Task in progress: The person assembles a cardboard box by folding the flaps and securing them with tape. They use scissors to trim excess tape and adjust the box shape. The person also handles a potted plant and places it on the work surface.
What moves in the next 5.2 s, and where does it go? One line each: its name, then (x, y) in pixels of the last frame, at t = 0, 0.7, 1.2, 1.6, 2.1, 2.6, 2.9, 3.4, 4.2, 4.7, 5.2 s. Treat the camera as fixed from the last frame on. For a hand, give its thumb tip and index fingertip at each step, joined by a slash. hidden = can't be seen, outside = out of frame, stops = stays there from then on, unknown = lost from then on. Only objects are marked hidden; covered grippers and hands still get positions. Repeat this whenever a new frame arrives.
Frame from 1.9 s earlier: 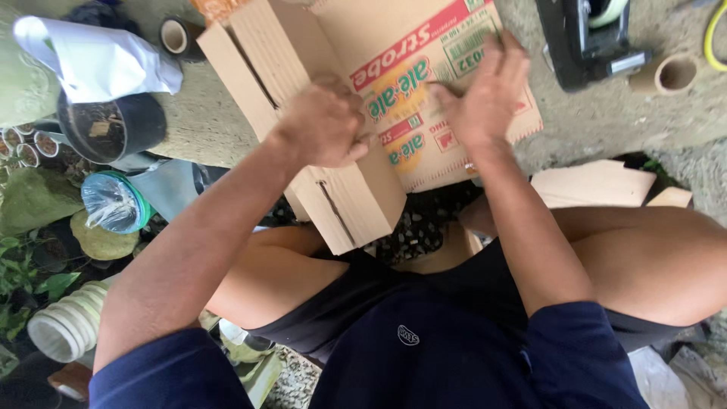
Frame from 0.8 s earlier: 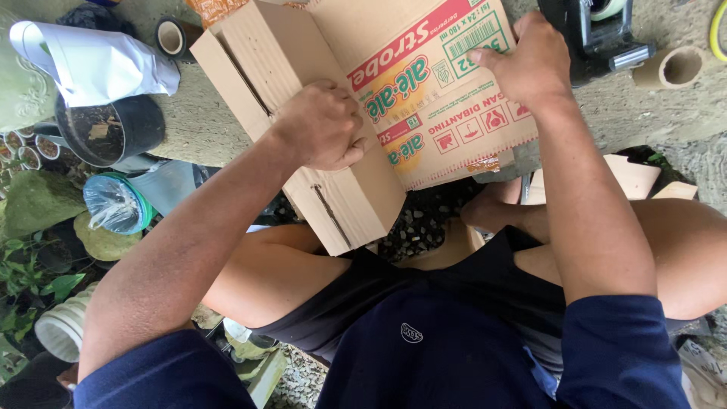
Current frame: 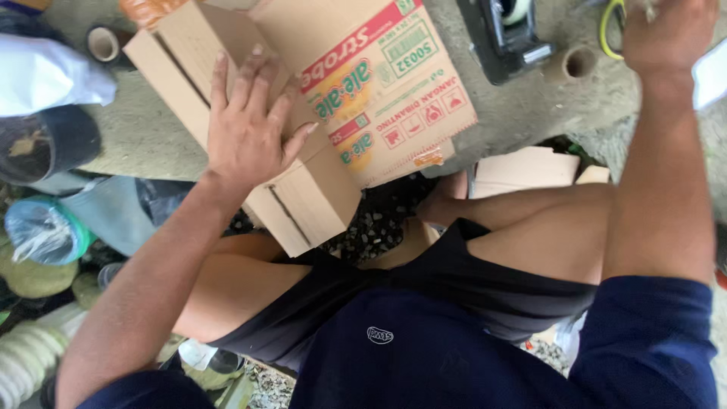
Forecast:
brown cardboard box with printed flap: (256, 127) (255, 133) (243, 130) (237, 133) (238, 132) (240, 134) (242, 135) (247, 138) (252, 137) (249, 134) (263, 135)
yellow-handled scissors: (615, 20) outside (319, 46) (259, 34) (261, 41) (296, 107) (324, 152) (346, 194) (452, 172) outside outside
left hand: (315, 123)/(293, 78) (272, 124)/(239, 77) (281, 126)/(231, 74) (280, 128)/(232, 76) (282, 126)/(234, 72) (279, 121)/(231, 71) (280, 121)/(231, 72) (281, 119)/(232, 73) (285, 122)/(242, 74) (282, 125)/(235, 78) (282, 125)/(237, 77)
right hand: (643, 13)/(658, 9) (628, 15)/(627, 19) (374, 71)/(367, 46) (296, 56)/(288, 42) (303, 72)/(306, 71) (337, 136)/(336, 123) (362, 176)/(349, 147) (383, 213)/(366, 184) (476, 218)/(468, 196) (624, 9)/(620, 23) (434, 91)/(449, 91)

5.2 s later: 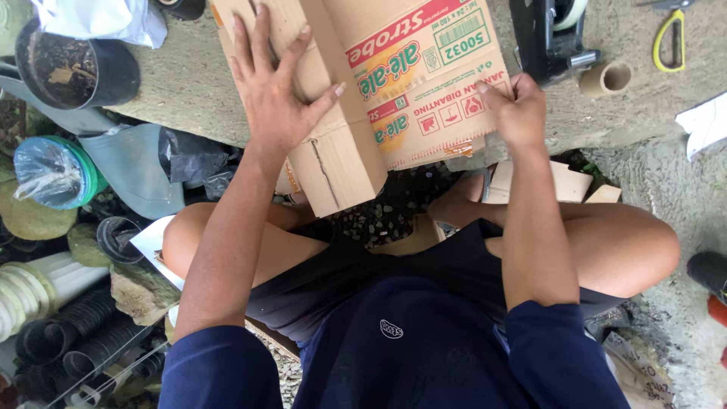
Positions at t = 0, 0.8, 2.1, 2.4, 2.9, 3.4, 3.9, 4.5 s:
brown cardboard box with printed flap: (312, 97) (297, 93) (308, 98) (312, 92) (314, 109) (331, 85) (334, 89) (337, 95)
left hand: (336, 89)/(307, 32) (336, 88)/(302, 34) (265, 91)/(278, 100) (272, 98)/(261, 99) (292, 96)/(238, 83) (300, 77)/(255, 65) (285, 68)/(253, 48) (288, 70)/(257, 54)
right hand: (480, 85)/(493, 88) (425, 56)/(381, 62) (340, 126)/(352, 77) (421, 88)/(400, 85) (401, 77)/(400, 78) (351, 46)/(369, 27) (352, 54)/(363, 50) (362, 52)/(369, 42)

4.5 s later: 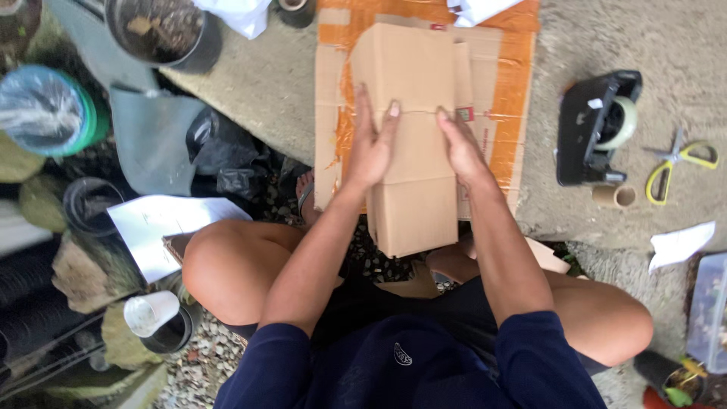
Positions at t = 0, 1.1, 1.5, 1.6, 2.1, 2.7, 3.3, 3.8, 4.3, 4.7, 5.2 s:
brown cardboard box with printed flap: (411, 139) (395, 137) (389, 145) (385, 147) (390, 137) (388, 136) (408, 131) stops
yellow-handled scissors: (674, 160) (674, 160) (674, 160) (674, 160) (674, 160) (674, 160) (674, 160) (602, 129) (532, 99) (477, 75) (451, 76)
left hand: (397, 107)/(359, 84) (382, 111)/(331, 80) (418, 152)/(424, 113) (427, 174)/(435, 140) (429, 192)/(408, 138) (435, 184)/(432, 122) (453, 177)/(431, 93) (444, 177)/(432, 92) stops
right hand: (442, 113)/(439, 105) (441, 133)/(425, 116) (423, 152)/(417, 126) (420, 154)/(422, 127) (428, 151)/(434, 132) (428, 153)/(424, 138) (622, 170)/(620, 155) unknown

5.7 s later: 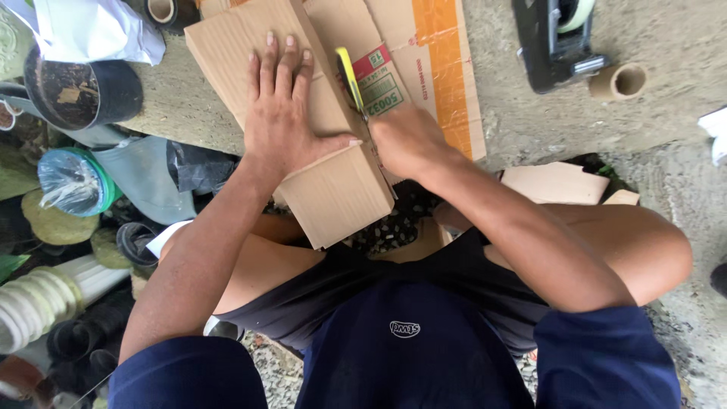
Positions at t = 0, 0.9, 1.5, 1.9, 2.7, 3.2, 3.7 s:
brown cardboard box with printed flap: (293, 119) (291, 121) (291, 125) (296, 120) (292, 120) (297, 125) (282, 146)
yellow-handled scissors: (357, 97) (458, 225) outside stops
left hand: (358, 142)/(301, 47) (355, 141)/(299, 45) (346, 139)/(301, 69) (335, 126)/(259, 67) (322, 123)/(203, 78) (281, 101)/(235, 92) (293, 164)/(238, 142)
right hand: (386, 139)/(386, 137) (510, 253)/(489, 241) outside (417, 73)/(427, 60) (333, 98)/(339, 80) (317, 106)/(331, 99) (327, 158)/(325, 94)

